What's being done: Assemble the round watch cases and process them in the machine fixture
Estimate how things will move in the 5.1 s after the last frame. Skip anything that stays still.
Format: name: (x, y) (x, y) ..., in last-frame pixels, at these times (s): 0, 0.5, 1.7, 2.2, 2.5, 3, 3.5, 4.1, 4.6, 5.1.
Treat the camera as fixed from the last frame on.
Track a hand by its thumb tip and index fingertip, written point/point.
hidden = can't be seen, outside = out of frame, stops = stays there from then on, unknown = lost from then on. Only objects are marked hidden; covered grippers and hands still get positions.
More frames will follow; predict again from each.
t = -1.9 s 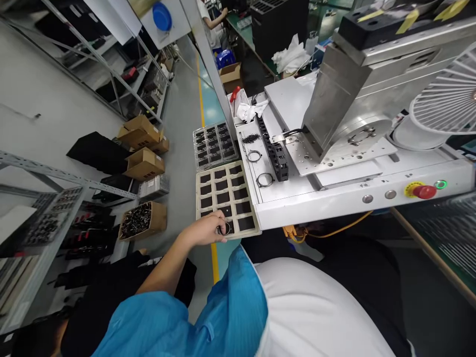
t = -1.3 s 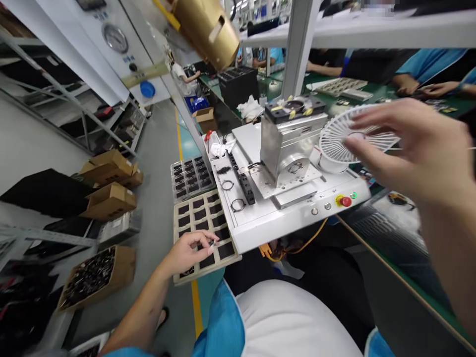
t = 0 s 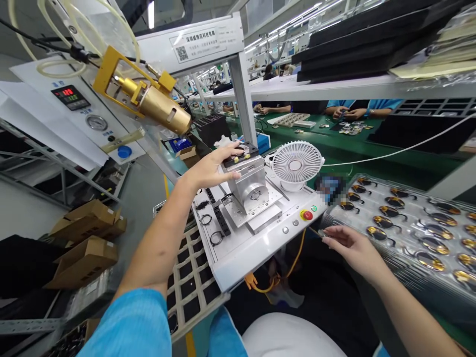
silver round watch case: (322, 234) hidden (279, 284) (284, 290) (283, 292) (277, 289) (289, 299) (290, 302) (277, 280) (276, 282)
silver round watch case: (223, 168) (240, 152) hidden hidden hidden hidden hidden hidden hidden hidden
round black watch screen with flex cable: hidden hidden (344, 202) (311, 240) (294, 273) (281, 263) (285, 261) (294, 260) (292, 275) (278, 282)
left hand: (243, 178)/(244, 154) (233, 222)/(237, 196) (281, 294)/(280, 270) (282, 304)/(287, 270) (279, 304)/(291, 271) (274, 299)/(280, 263) (302, 329)/(287, 266) (300, 330)/(296, 281) (283, 300)/(278, 266) (281, 304)/(271, 268)
right hand: (320, 238)/(323, 233) (309, 234)/(313, 210) (347, 207)/(347, 204) (316, 243)/(309, 240) (299, 272)/(295, 277) (281, 207)/(284, 208) (282, 258)/(279, 258) (287, 263)/(288, 264) (285, 268)/(292, 276) (271, 281)/(289, 276)

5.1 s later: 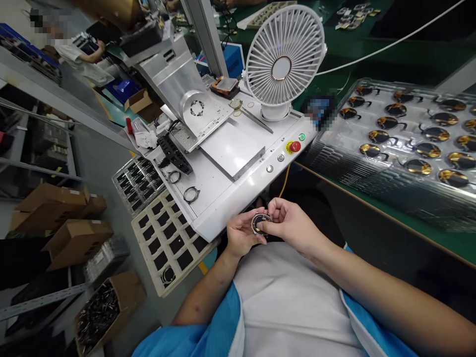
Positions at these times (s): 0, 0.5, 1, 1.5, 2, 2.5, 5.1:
silver round watch case: (260, 225) (261, 224) (263, 223) (248, 213) (254, 213) (253, 214) hidden
silver round watch case: (168, 275) (168, 275) (168, 275) (168, 275) (168, 275) (168, 275) (161, 237)
round black watch screen with flex cable: (262, 224) (261, 223) (263, 222) (248, 213) (254, 213) (253, 214) hidden
left hand: (267, 242)/(254, 212) (266, 242)/(253, 211) (271, 240)/(255, 212) (260, 223)/(244, 201) (266, 222)/(248, 198) (264, 221)/(249, 199) (165, 247)/(159, 254)
right hand: (254, 227)/(273, 217) (253, 226)/(271, 213) (254, 223)/(271, 225) (262, 141)/(268, 145) (248, 211)/(265, 216) (252, 211)/(266, 217) unknown

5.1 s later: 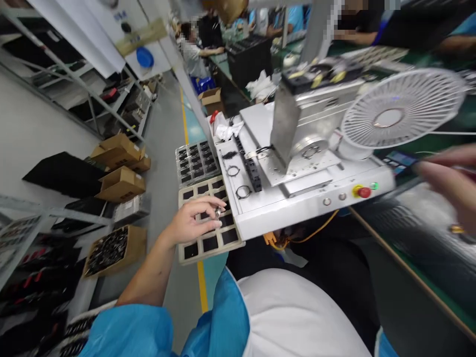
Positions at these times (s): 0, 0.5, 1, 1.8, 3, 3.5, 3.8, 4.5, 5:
silver round watch case: (320, 69) (311, 70) (428, 127) hidden (303, 249) (315, 254) (313, 259) (297, 254) (317, 266)
silver round watch case: (219, 212) (245, 117) (280, 92) (338, 51) hidden hidden hidden hidden hidden
round black watch screen with flex cable: hidden hidden hidden hidden (438, 176) (373, 216) (332, 242) (304, 223) (329, 224)
left hand: (220, 222)/(212, 225) (276, 112)/(268, 121) (350, 36)/(319, 83) (293, 175)/(295, 145) (312, 258)/(306, 239) (318, 263)/(317, 233) (315, 272)/(324, 239) (301, 275)/(297, 224) (321, 288)/(327, 237)

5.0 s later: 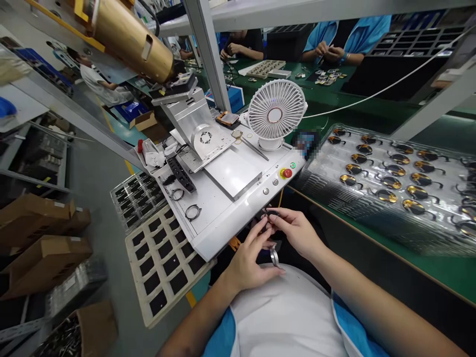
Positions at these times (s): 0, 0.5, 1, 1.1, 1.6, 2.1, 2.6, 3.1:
silver round watch case: (274, 257) (268, 254) (255, 243) (256, 244) (257, 245) (257, 243) (250, 234) (249, 238)
round black watch screen with flex cable: (270, 214) (270, 220) (261, 243) (258, 243) (258, 244) (257, 243) (250, 234) (249, 237)
left hand: (284, 274)/(272, 226) (278, 273)/(276, 236) (259, 259)/(252, 230) (261, 261)/(252, 230) (261, 262)/(250, 232) (261, 258)/(250, 233) (252, 245)/(243, 225) (261, 247)/(243, 223)
right hand: (267, 216)/(263, 214) (266, 224)/(268, 224) (256, 244)/(269, 239) (253, 247)/(268, 238) (253, 246)/(267, 234) (249, 244)/(264, 243) (245, 227)/(258, 224) (252, 182)/(265, 187)

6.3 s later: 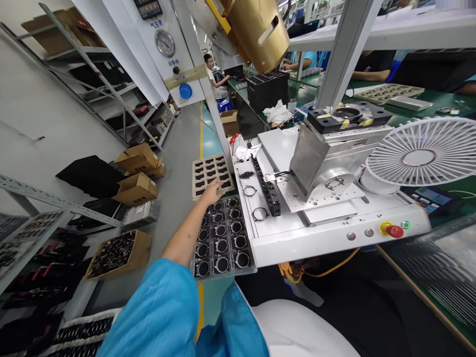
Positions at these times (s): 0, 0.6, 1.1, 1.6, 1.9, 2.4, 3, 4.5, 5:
silver round watch case: (346, 113) (346, 113) (333, 114) (323, 111) (380, 91) (411, 241) hidden (306, 279) (333, 298)
silver round watch case: hidden (230, 202) (223, 199) (275, 137) (296, 130) (333, 118) (384, 102) hidden hidden
round black watch screen with flex cable: hidden hidden hidden hidden hidden hidden hidden outside (370, 285)
left hand: (223, 191)/(225, 185) (231, 208)/(232, 208) (233, 199)/(228, 204) (303, 139)/(292, 146) (377, 93)/(331, 120) (354, 129)/(348, 115) (325, 193)/(336, 157) (321, 294)/(316, 267) (355, 322)/(357, 278)

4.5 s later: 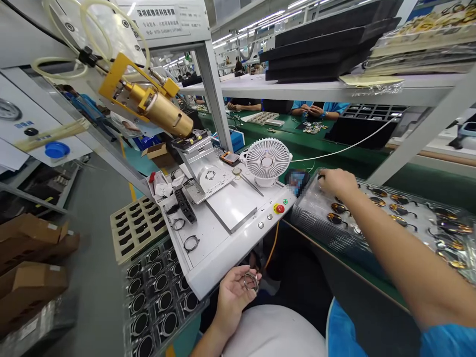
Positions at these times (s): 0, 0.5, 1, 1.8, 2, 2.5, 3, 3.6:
silver round watch case: (249, 284) (266, 289) (248, 281) (276, 300) (268, 295) (265, 292) (250, 281) (250, 283)
round black watch screen with flex cable: (321, 178) (274, 262) (252, 253) (265, 248) (263, 252) (267, 259) (252, 278) (252, 278)
left hand: (252, 293)/(248, 269) (265, 301)/(269, 261) (245, 294)/(248, 255) (281, 315)/(269, 261) (275, 318)/(263, 267) (270, 310)/(262, 265) (255, 297)/(246, 265) (255, 298)/(245, 266)
right hand: (321, 180)/(318, 183) (280, 261)/(277, 266) (256, 216)/(261, 219) (261, 250)/(258, 246) (260, 253)/(261, 254) (262, 258)/(268, 262) (246, 280)/(262, 272) (243, 278)/(260, 268)

